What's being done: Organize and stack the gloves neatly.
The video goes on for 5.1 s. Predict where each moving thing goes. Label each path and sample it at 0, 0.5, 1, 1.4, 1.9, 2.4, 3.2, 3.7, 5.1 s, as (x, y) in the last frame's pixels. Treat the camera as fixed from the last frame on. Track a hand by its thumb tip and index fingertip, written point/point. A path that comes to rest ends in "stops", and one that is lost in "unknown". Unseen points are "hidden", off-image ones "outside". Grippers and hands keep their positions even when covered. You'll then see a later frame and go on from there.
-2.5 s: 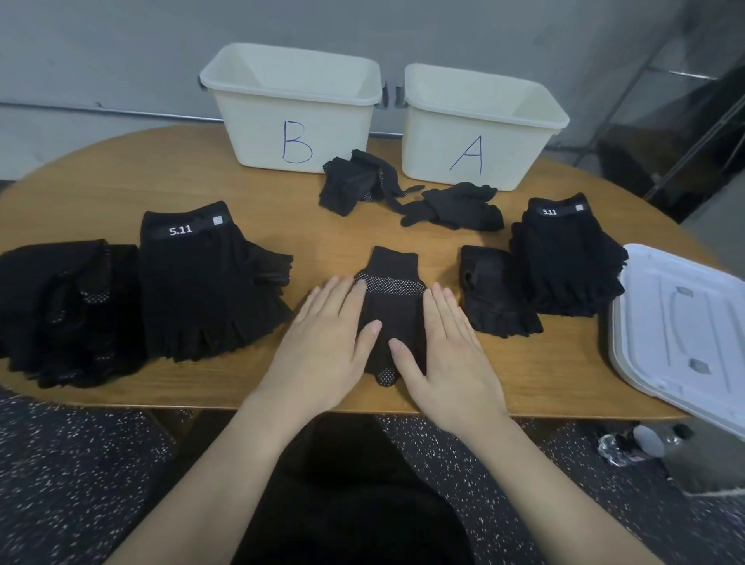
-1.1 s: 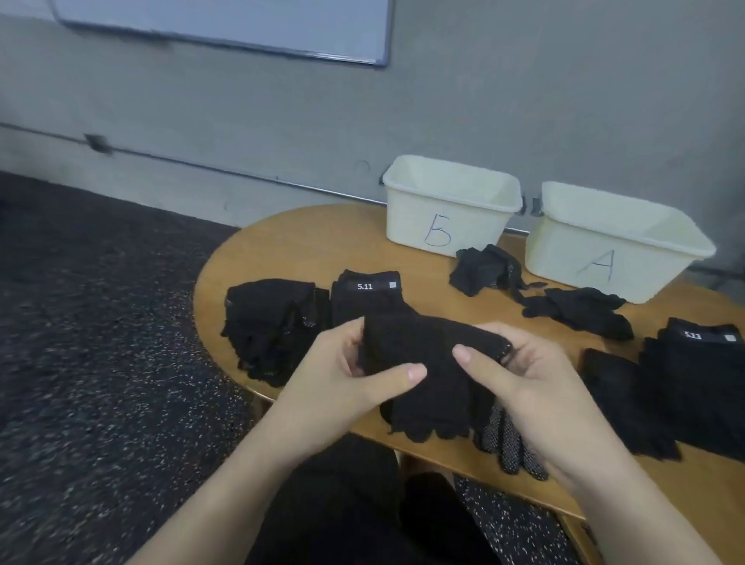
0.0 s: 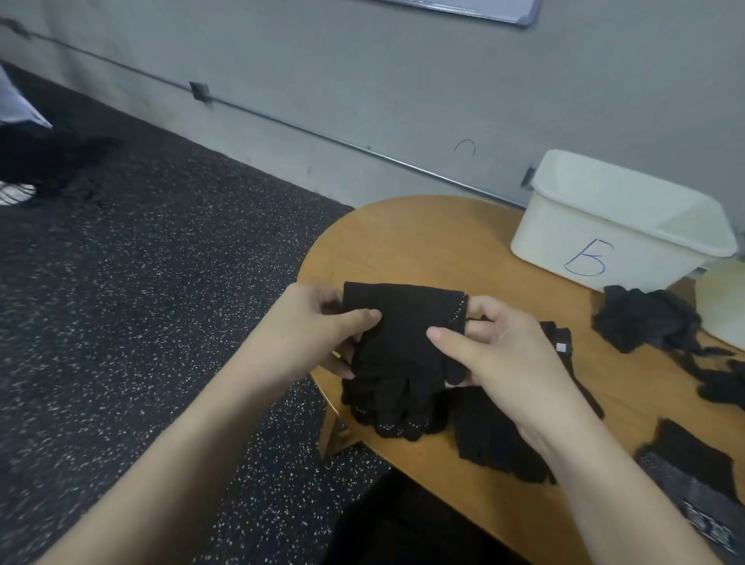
black knit glove with dotted palm: (403, 335) (400, 339) (394, 341) (392, 351) (409, 333) stops
black knit glove with dotted palm: (729, 386) (729, 386) (729, 386) (729, 386) (729, 386) (729, 386) (729, 386) (739, 387) (709, 407)
left hand: (372, 313)/(371, 322) (368, 310)/(351, 329) (382, 333)/(387, 297) (380, 345)/(386, 307) (472, 350)/(473, 293) outside (714, 521)/(703, 453) (716, 520)/(707, 451) outside
right hand: (431, 330)/(436, 312) (450, 325)/(460, 301) (405, 341)/(405, 293) (406, 355)/(409, 304) (547, 371)/(541, 309) outside outside outside outside

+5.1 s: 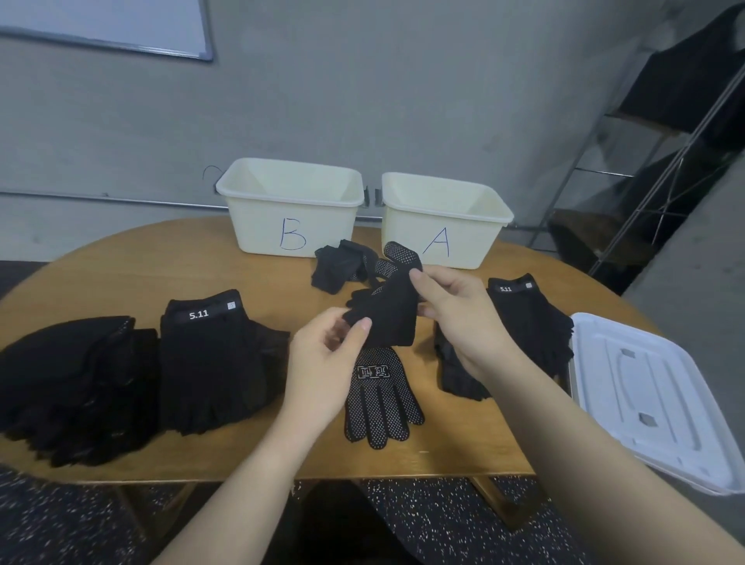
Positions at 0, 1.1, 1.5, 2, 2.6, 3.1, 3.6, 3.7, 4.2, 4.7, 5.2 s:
black knit glove with dotted palm: (390, 305) (375, 328) (383, 353) (383, 379) (375, 376) (371, 384) (368, 389) (368, 389) (378, 389) (381, 382) (381, 382)
left hand: (363, 320)/(367, 324) (376, 264)/(373, 251) (368, 301)/(363, 303) (357, 334)/(350, 349) (345, 323)/(342, 322) (340, 329)/(336, 328) (345, 335)/(339, 326) (344, 337)/(340, 326) (374, 358)/(372, 326) (374, 363)/(371, 327) (382, 399)/(387, 352)
right hand: (417, 274)/(397, 283) (397, 290)/(385, 288) (398, 310)/(386, 311) (395, 343)/(387, 353) (387, 333)/(378, 337) (386, 342)/(385, 341) (388, 344)/(391, 351) (389, 345)/(392, 351) (392, 351)/(389, 333) (404, 429)/(386, 392) (409, 452)/(398, 416)

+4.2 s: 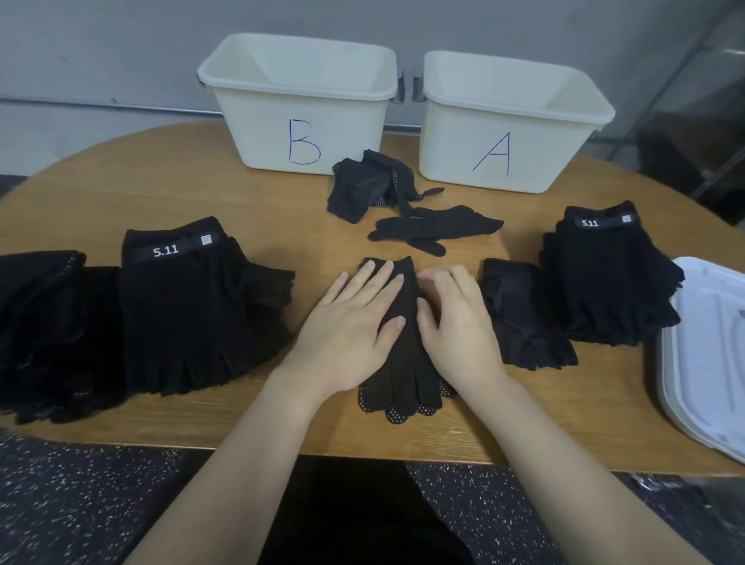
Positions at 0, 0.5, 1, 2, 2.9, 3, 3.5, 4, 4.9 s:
black knit glove with dotted palm: (404, 340) (407, 337) (408, 344) (397, 342) (394, 340) (396, 340) (402, 352) (405, 378) (398, 375)
left hand: (399, 310)/(399, 267) (399, 316)/(398, 268) (406, 364)/(416, 304) (374, 279)/(375, 255) (372, 267)/(370, 267) (375, 265)/(372, 266) (390, 294)/(392, 283) (379, 409)/(381, 396) (380, 395)/(382, 325)
right hand: (423, 301)/(421, 278) (431, 405)/(411, 355) (436, 433)/(426, 386) (402, 272)/(412, 264) (401, 281)/(406, 267) (403, 277)/(398, 265) (425, 299)/(417, 293) (440, 406)/(429, 390) (409, 379)/(429, 323)

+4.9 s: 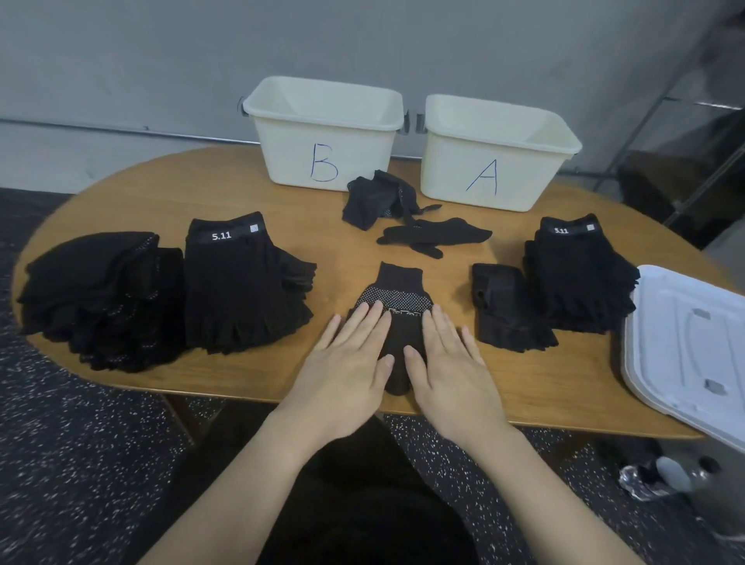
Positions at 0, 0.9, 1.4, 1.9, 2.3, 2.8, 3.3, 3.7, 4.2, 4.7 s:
black knit glove with dotted palm: (403, 343) (402, 344) (405, 349) (162, 284) (13, 251) (65, 252) (64, 259) (76, 270) (92, 283) (105, 254)
left hand: (389, 353)/(389, 304) (390, 328)/(399, 308) (392, 322)/(399, 317) (137, 252)/(150, 226) (8, 232)/(19, 215) (39, 238)/(43, 238) outside (57, 258)/(83, 227) (67, 269)/(89, 237) (99, 189)/(128, 176)
right hand: (412, 346)/(428, 306) (413, 345)/(430, 311) (414, 323)/(414, 328) (195, 232)/(197, 240) (39, 235)/(62, 207) (87, 233)/(112, 197) (95, 211)/(119, 181) (80, 257)/(103, 220) (97, 275)/(122, 233) (233, 218)/(241, 184)

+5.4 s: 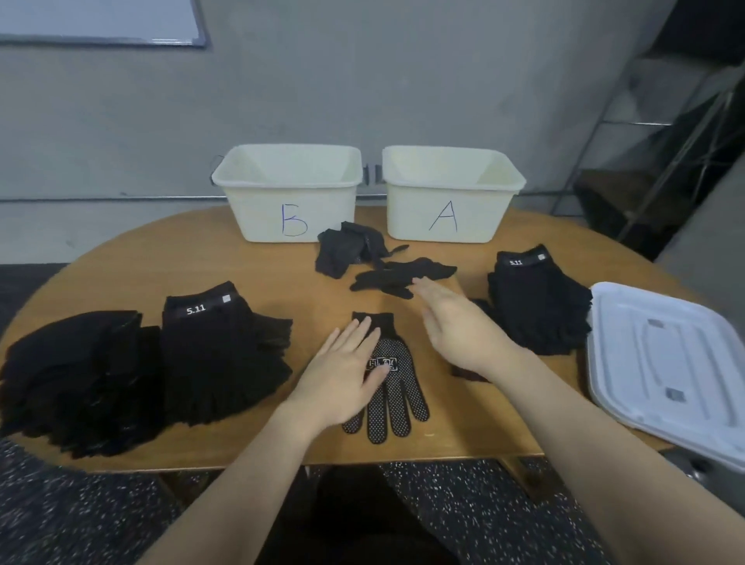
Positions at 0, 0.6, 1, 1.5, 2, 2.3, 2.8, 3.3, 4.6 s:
black knit glove with dotted palm: (402, 275) (396, 281) (394, 277) (378, 278) (376, 321) (374, 323) (378, 319) (387, 316) (383, 366)
left hand: (389, 359)/(379, 320) (388, 352)/(378, 312) (388, 353)/(377, 316) (401, 336)/(372, 297) (368, 328)/(352, 290) (363, 313)/(362, 299) (360, 312)/(366, 271) (343, 291)/(358, 297) (353, 326)/(355, 334)
right hand: (428, 309)/(414, 285) (413, 285)/(412, 275) (413, 273)/(409, 274) (394, 278)/(391, 271) (370, 300)/(364, 279) (375, 304)/(369, 271) (393, 280)/(381, 274) (401, 267)/(388, 260) (388, 318)/(382, 322)

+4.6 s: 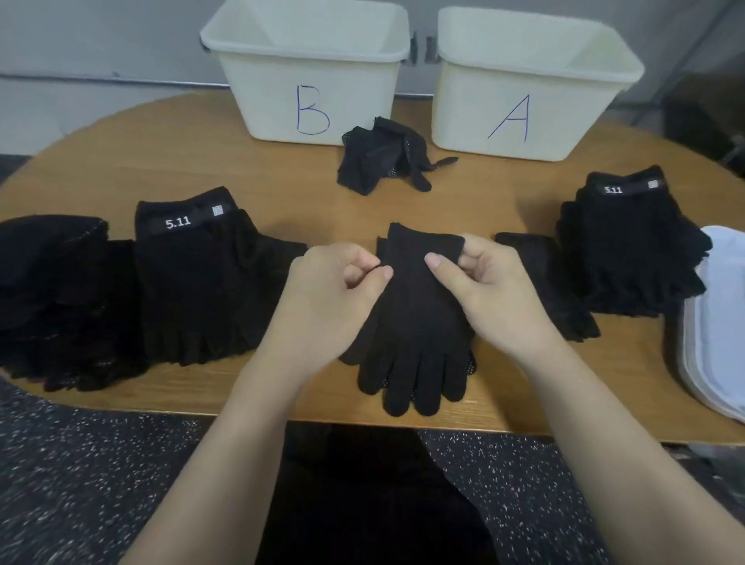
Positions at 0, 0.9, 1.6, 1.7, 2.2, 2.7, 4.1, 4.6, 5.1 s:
black knit glove with dotted palm: (418, 315) (410, 314) (408, 316) (407, 315) (407, 319) (406, 317) (414, 316) (410, 316) (394, 321)
left hand: (386, 263)/(387, 272) (365, 274)/(362, 284) (357, 291)/(353, 276) (355, 293)/(355, 279) (398, 248)/(401, 238) (397, 244)/(398, 246) (393, 244)/(394, 251) (392, 243)/(394, 251) (387, 242)/(392, 249)
right hand: (433, 255)/(423, 259) (423, 251)/(428, 259) (423, 254)/(432, 257) (423, 253)/(432, 258) (429, 253)/(432, 262) (433, 284)/(441, 284) (467, 338)/(472, 357) (442, 329)/(446, 310) (386, 332)/(388, 279)

